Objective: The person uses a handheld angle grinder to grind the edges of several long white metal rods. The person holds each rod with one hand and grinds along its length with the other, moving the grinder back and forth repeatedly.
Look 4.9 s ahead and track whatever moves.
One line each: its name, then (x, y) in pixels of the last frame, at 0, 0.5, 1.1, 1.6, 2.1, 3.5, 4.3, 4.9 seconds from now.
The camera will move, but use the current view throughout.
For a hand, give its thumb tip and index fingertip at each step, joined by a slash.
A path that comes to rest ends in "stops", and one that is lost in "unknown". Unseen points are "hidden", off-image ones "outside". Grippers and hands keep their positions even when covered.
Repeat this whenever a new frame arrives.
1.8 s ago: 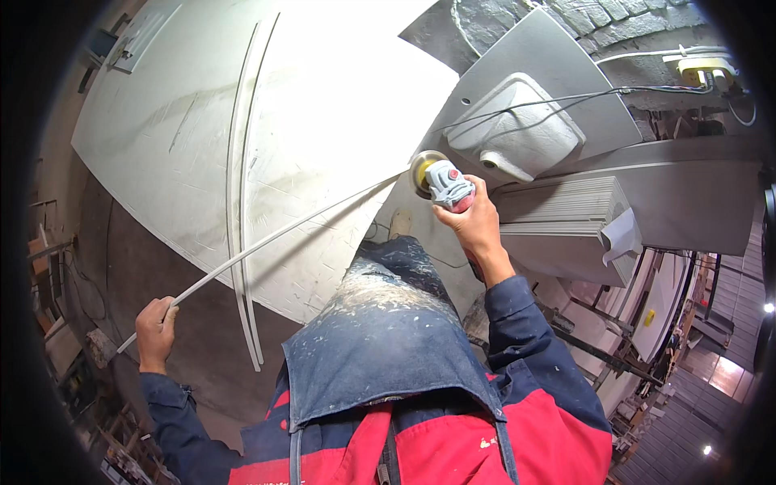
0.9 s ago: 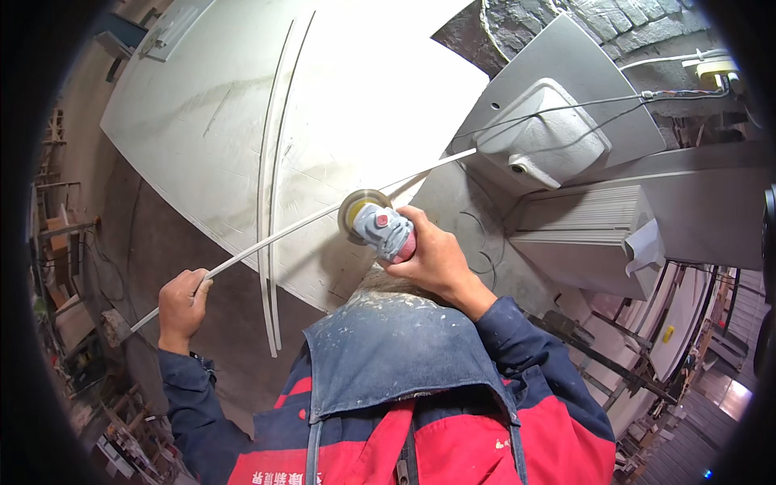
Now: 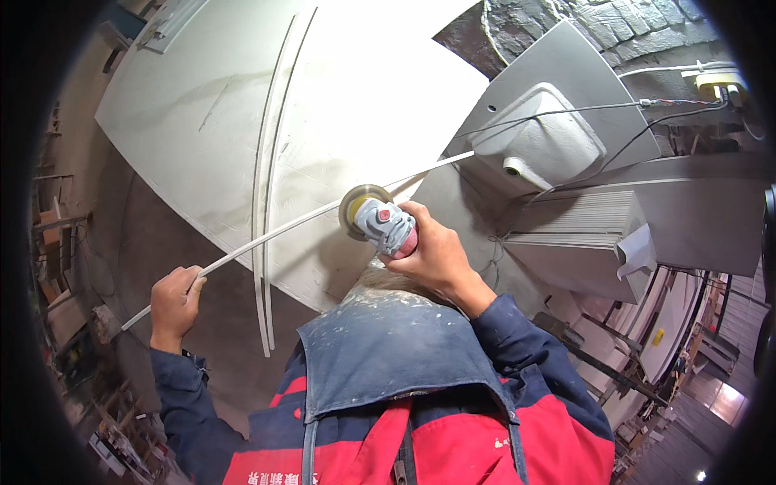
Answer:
red and grey angle grinder: (383, 224) (450, 193) (497, 178) (501, 204) (504, 217) (495, 223) (396, 233) (445, 210)
long white rod: (291, 226) (297, 221) (305, 216) (219, 189) (202, 120) (206, 127) stops
long white rod: (256, 170) (256, 170) (256, 170) (256, 170) (256, 170) (350, 214) stops
left hand: (202, 279)/(200, 272) (203, 277)/(201, 270) (204, 275)/(202, 268) (197, 261)/(195, 257) (201, 210)/(196, 204) (322, 238)/(319, 226) (335, 232)/(328, 232) (327, 232)/(326, 225)
right hand: (386, 256)/(401, 206) (442, 220)/(469, 185) (483, 194)/(511, 176) (492, 212)/(507, 204) (493, 224)/(511, 214) (479, 244)/(505, 218) (396, 264)/(414, 213) (434, 235)/(462, 199)

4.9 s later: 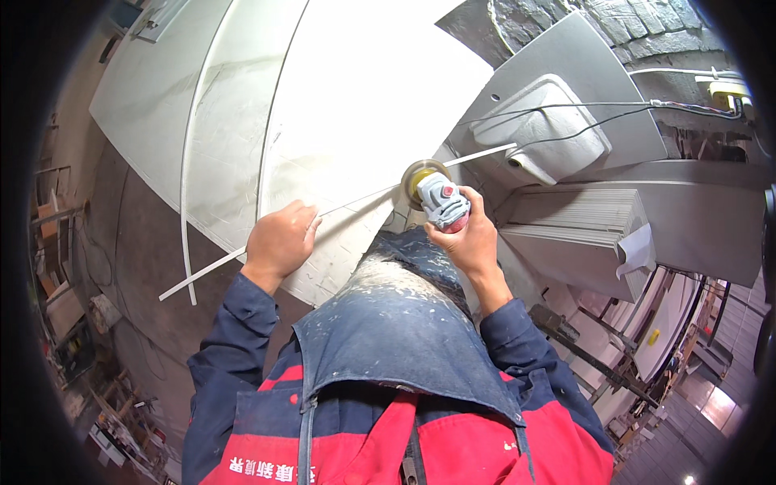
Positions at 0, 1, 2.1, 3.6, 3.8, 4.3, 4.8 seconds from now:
red and grey angle grinder: (441, 200) (392, 221) (418, 210) (393, 221) (354, 233) (392, 209) (455, 188)
long white rod: (339, 207) (303, 217) (301, 211) (308, 212) (304, 217) (317, 210) (322, 207)
left hand: (317, 221)/(315, 214) (246, 250)/(246, 240) (223, 254)/(224, 245) (266, 240)/(267, 230) (279, 236)/(277, 227) (279, 236)/(278, 228) (275, 233)/(275, 222)
right hand: (428, 226)/(460, 189) (390, 252)/(415, 203) (414, 238)/(442, 197) (393, 253)/(417, 200) (361, 268)/(371, 209) (389, 242)/(412, 190) (444, 214)/(474, 180)

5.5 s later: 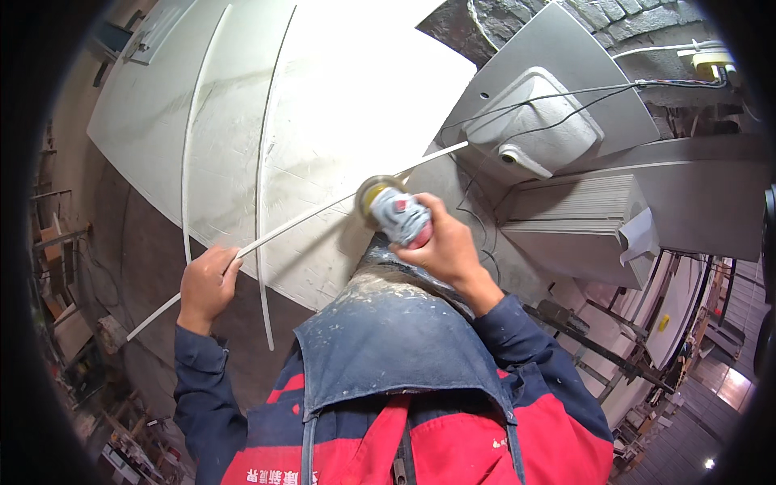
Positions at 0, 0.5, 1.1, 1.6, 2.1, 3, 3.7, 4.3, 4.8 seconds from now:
red and grey angle grinder: (398, 215) (438, 190) (485, 170) (424, 203) (465, 179) (444, 193) (370, 225) (461, 178) (391, 216)
left hand: (238, 262)/(238, 252) (228, 268)/(229, 258) (227, 267)/(227, 257) (210, 280)/(210, 270) (211, 280)/(212, 270) (212, 281)/(212, 272) (222, 278)/(222, 267) stops
right hand: (399, 245)/(419, 196) (429, 218)/(457, 181) (471, 188)/(501, 167) (420, 233)/(448, 191) (454, 201)/(483, 174) (435, 218)/(463, 186) (377, 258)/(391, 203) (450, 201)/(480, 173) (393, 246)/(417, 198)

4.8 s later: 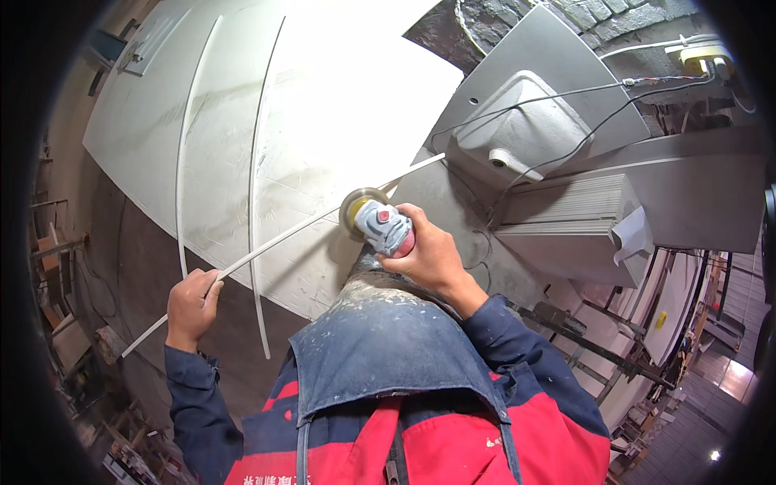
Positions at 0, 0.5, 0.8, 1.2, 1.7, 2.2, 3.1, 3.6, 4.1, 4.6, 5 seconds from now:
red and grey angle grinder: (382, 226) (471, 178) (490, 189) (503, 205) (529, 229) (511, 224) (354, 232) (401, 207) (436, 188) (365, 233) (417, 203)
long white rod: (284, 235) (289, 233) (247, 236) (220, 178) (301, 196) (297, 198) (314, 222) (323, 218) (323, 215) (298, 227) (302, 227)
left hand: (219, 283)/(219, 274) (219, 281)/(220, 272) (206, 281)/(207, 273) (239, 179)/(257, 167) (323, 182)/(335, 185) (249, 223)/(245, 208) (284, 236)/(278, 235) (279, 240)/(269, 245) (278, 239)/(270, 242) (241, 263)/(236, 261) (236, 266)/(232, 264)
right hand: (385, 255)/(407, 207) (458, 195)/(487, 175) (480, 191)/(498, 183) (495, 212)/(514, 202) (522, 236)/(537, 223) (502, 236)/(518, 213) (360, 264)/(370, 207) (396, 236)/(418, 190) (428, 216)/(455, 178) (370, 264)/(385, 211) (411, 233)/(435, 191)

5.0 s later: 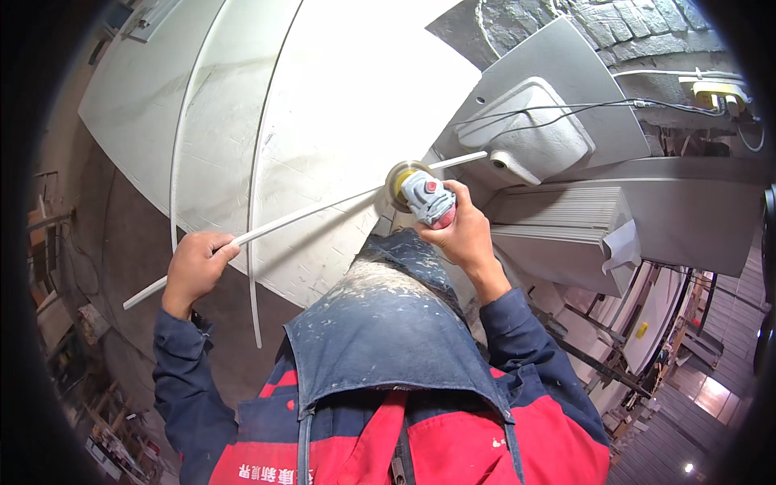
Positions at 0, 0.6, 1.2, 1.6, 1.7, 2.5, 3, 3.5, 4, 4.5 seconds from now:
red and grey angle grinder: (426, 196) (443, 190) (426, 200) (459, 181) (465, 180) (444, 191) (475, 179) (490, 171) (480, 170) (426, 200)
long white rod: (306, 212) (301, 213) (296, 215) (296, 214) (296, 214) (285, 217) stops
left hand: (234, 250)/(228, 247) (227, 252)/(222, 248) (207, 261)/(201, 259) (207, 259)/(203, 257) (205, 259)/(200, 256) (177, 272)/(175, 270) (177, 270)/(175, 267) (177, 269)/(174, 267) stops
right hand: (417, 226)/(444, 186) (429, 220)/(460, 182) (419, 228)/(446, 188) (447, 206)/(479, 176) (450, 205)/(483, 175) (434, 219)/(464, 183) (462, 198)/(495, 174) (470, 183)/(502, 167) (464, 183)/(495, 167) (421, 229)/(448, 189)

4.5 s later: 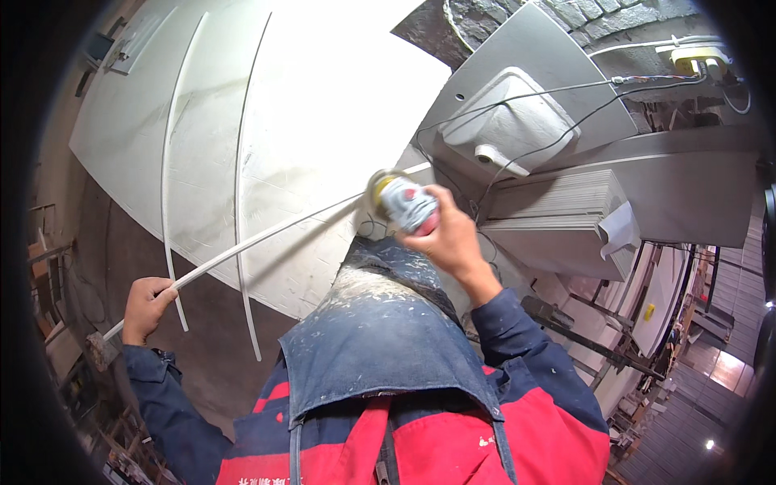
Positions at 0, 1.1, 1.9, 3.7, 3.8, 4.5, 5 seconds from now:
red and grey angle grinder: (406, 204) (467, 164) (438, 190) (440, 189) (420, 202) (415, 196) (361, 229)
right hand: (403, 233)/(428, 190) (452, 184)/(486, 160) (427, 216)/(457, 183) (422, 212)/(452, 192) (406, 224)/(438, 198) (404, 224)/(435, 190) (366, 260)/(390, 210)

